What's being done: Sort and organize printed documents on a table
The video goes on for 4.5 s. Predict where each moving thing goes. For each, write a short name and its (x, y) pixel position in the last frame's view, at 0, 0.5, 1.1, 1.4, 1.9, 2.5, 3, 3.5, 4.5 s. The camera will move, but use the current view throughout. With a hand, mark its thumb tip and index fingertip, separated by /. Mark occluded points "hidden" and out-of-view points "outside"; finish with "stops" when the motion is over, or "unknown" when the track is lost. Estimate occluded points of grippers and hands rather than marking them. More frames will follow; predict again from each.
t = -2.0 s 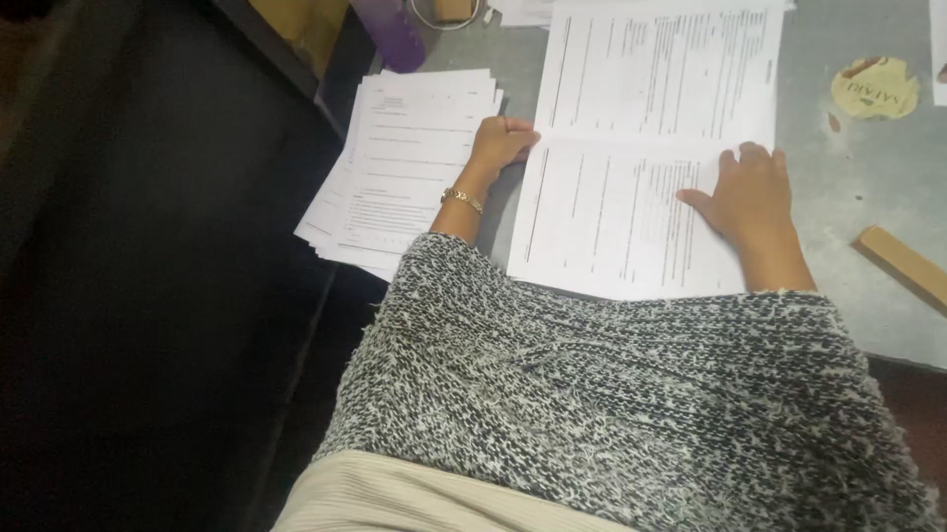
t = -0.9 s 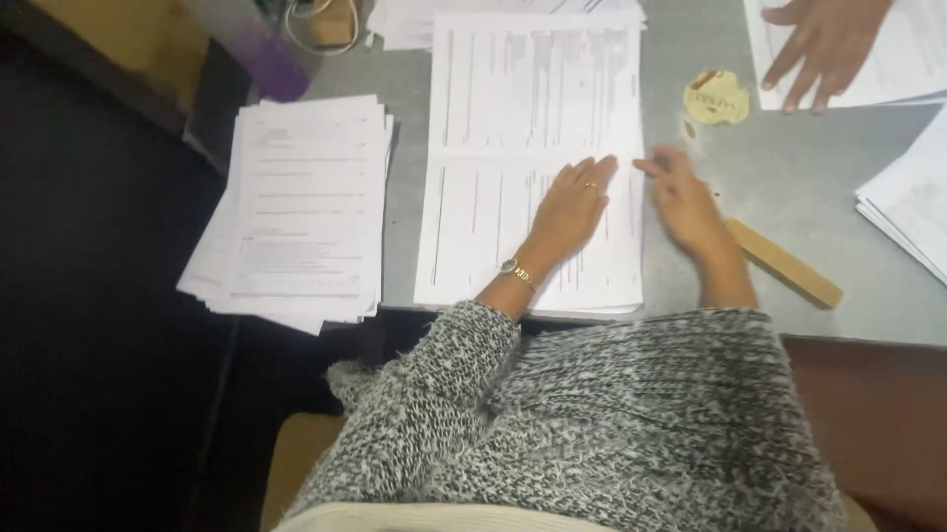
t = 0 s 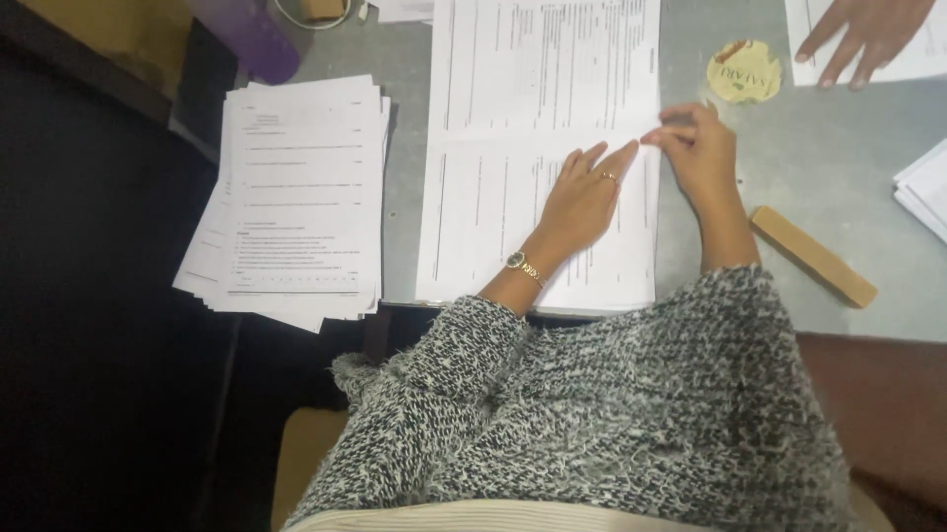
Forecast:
large creased printed sheets: (543, 139) (542, 136) (542, 135) (540, 133) (542, 138) (537, 151) (532, 163) (529, 159) (532, 152)
left hand: (614, 187)/(634, 148) (613, 182)/(633, 145) (634, 189)/(649, 153) (632, 191)/(650, 159) (635, 187)/(649, 163) (640, 209)/(643, 177) (628, 206)/(634, 176) (626, 201)/(630, 173) (610, 188)/(630, 163)
right hand: (647, 136)/(659, 112) (641, 199)/(651, 186) (661, 150)/(673, 137) (654, 132)/(663, 126) (658, 208)/(668, 196) (653, 332)/(658, 317) (638, 329)/(661, 291) (621, 352)/(625, 335) (581, 337)/(590, 306)

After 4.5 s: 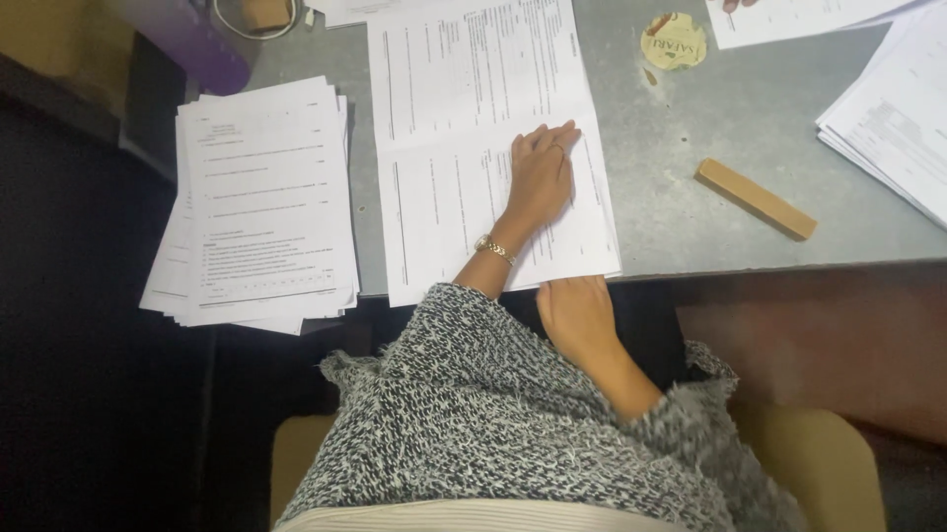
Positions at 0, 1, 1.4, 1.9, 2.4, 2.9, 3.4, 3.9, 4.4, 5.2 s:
left hand: (564, 157)/(579, 133) (567, 151)/(589, 135) (578, 157)/(589, 146) (584, 172)/(590, 143) (590, 183)/(589, 147) (587, 173)/(582, 131) (591, 175)/(577, 125) (594, 177)/(576, 134) (602, 190)/(573, 127) (605, 194)/(575, 129)
right hand: (556, 303)/(561, 273) (544, 294)/(563, 254) (525, 274)/(548, 229) (522, 314)/(575, 285) (598, 147)/(605, 134) (585, 127)/(589, 112) (580, 127)/(591, 117) (593, 165)/(603, 162) (573, 131)/(596, 131) (608, 267)/(631, 264)

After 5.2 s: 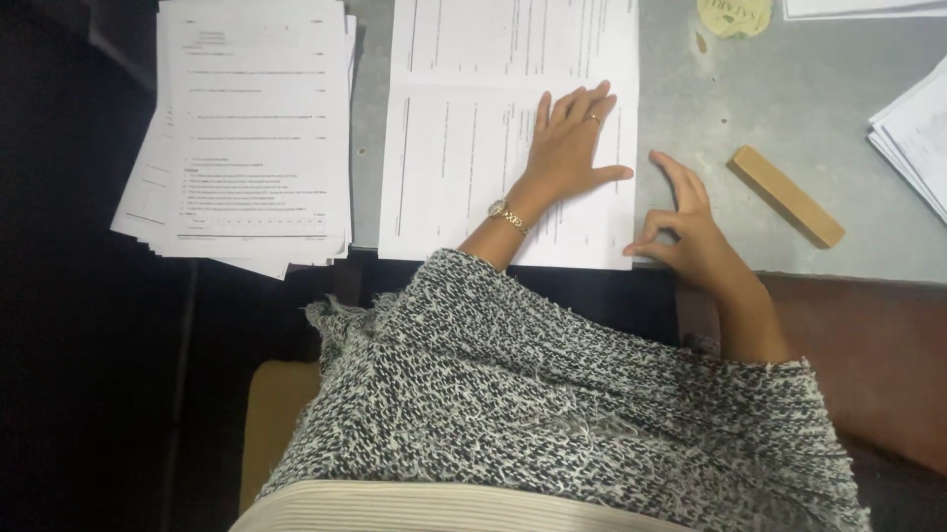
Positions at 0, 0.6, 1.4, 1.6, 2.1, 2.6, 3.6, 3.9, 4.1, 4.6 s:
large creased printed sheets: (513, 89) (510, 94) (516, 90) (518, 82) (507, 84) (523, 113) (510, 111) stops
long wooden block: (787, 197) (720, 176) (676, 155) (744, 156) (753, 172) stops
left hand: (635, 172)/(615, 94) (628, 164)/(624, 115) (619, 155)/(620, 110) (619, 149)/(621, 108) (555, 122)/(575, 98) (381, 299)/(390, 290) (403, 272)/(398, 252) (398, 273)/(395, 251) (393, 268)/(395, 251) (391, 268)/(395, 251)
right hand: (626, 251)/(650, 252) (692, 170)/(705, 152) (665, 166)/(651, 124) (735, 159)/(719, 140) (575, 161)/(574, 114) (568, 192)/(571, 144) (430, 275)/(414, 246) (435, 273)/(420, 259) stops

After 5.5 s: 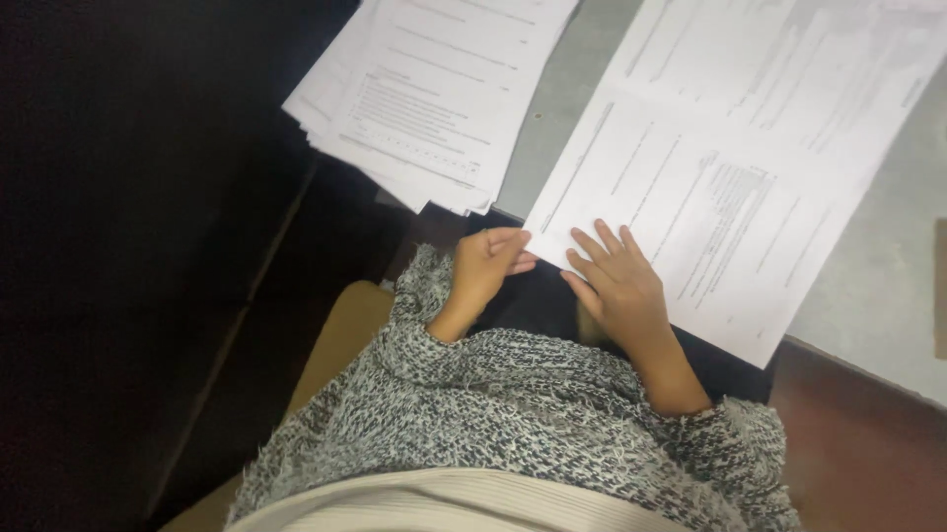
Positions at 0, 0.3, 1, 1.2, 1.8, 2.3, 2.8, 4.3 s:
large creased printed sheets: (740, 126) (743, 134) (747, 135) (737, 131) (745, 112) (736, 111) (737, 108) (758, 171)
long wooden block: (941, 291) (941, 291) (941, 291) (941, 291) (919, 205) (871, 308) (860, 292) outside
left hand: (527, 236)/(526, 233) (525, 236)/(522, 232) (798, 225)/(855, 205) (806, 209)/(854, 186) (844, 187)/(877, 147) (844, 204)/(858, 163) (847, 213)/(862, 164) (773, 300)/(822, 242)
right hand: (561, 273)/(566, 254) (697, 231)/(724, 191) (756, 230)/(800, 190) (776, 239)/(802, 190) (900, 214)/(907, 161) (864, 308)/(856, 292) (853, 309)/(837, 286) (914, 223)/(909, 202)

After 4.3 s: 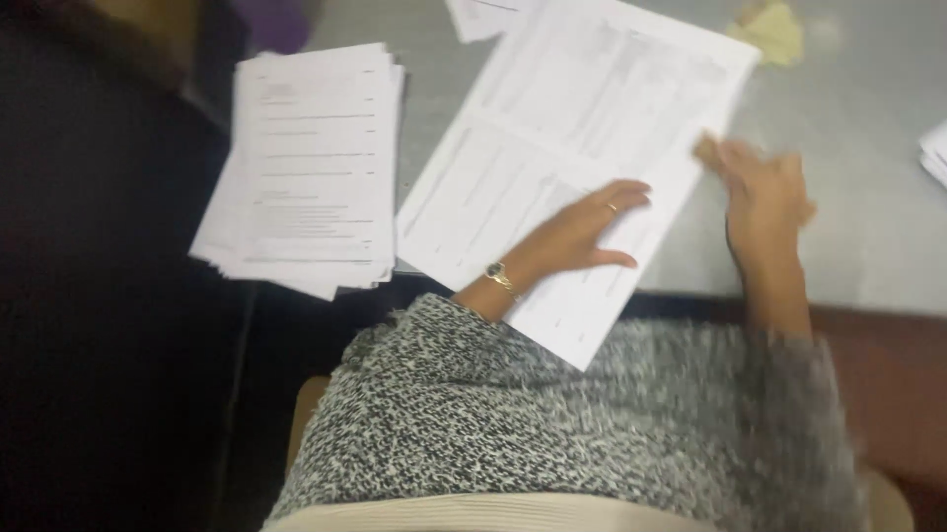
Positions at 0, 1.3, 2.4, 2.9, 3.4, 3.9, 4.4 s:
large creased printed sheets: (577, 166) (579, 167) (585, 173) (584, 182) (603, 214) (611, 203) (624, 192)
long wooden block: (747, 174) (791, 129) (740, 74) (844, 124) (885, 178) stops
left hand: (638, 265)/(652, 203) (640, 269)/(651, 218) (681, 244)/(685, 202) (649, 290)/(664, 254) (635, 336)/(659, 301) (509, 359)/(511, 379) (473, 293)/(475, 281)
right hand: (721, 159)/(716, 143) (771, 124)/(769, 121) (734, 75)/(728, 73) (844, 112)/(837, 99) (703, 296)/(688, 306) (708, 282)/(716, 299) (708, 300)/(698, 315)

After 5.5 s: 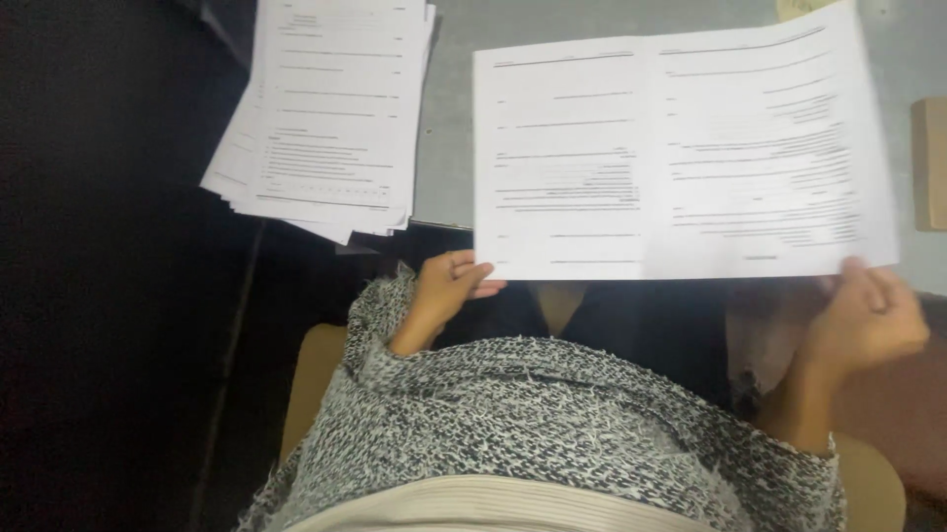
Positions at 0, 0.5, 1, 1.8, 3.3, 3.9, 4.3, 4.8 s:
large creased printed sheets: (658, 155) (623, 127) (608, 129) (609, 129) (613, 129) (616, 126) (620, 126) (621, 119)
left hand: (490, 268)/(491, 258) (537, 252)/(535, 247) (533, 256)/(540, 244) (530, 258)/(541, 243) (522, 236)/(525, 225) (527, 224)/(522, 229) (628, 193)/(647, 160) (638, 203)/(657, 171)
right hand: (850, 268)/(847, 267) (571, 243)/(567, 242) (559, 261)/(545, 248) (558, 263)/(541, 249) (582, 252)/(570, 232) (575, 251)/(565, 227) (576, 254)/(567, 235) (655, 223)/(668, 184)

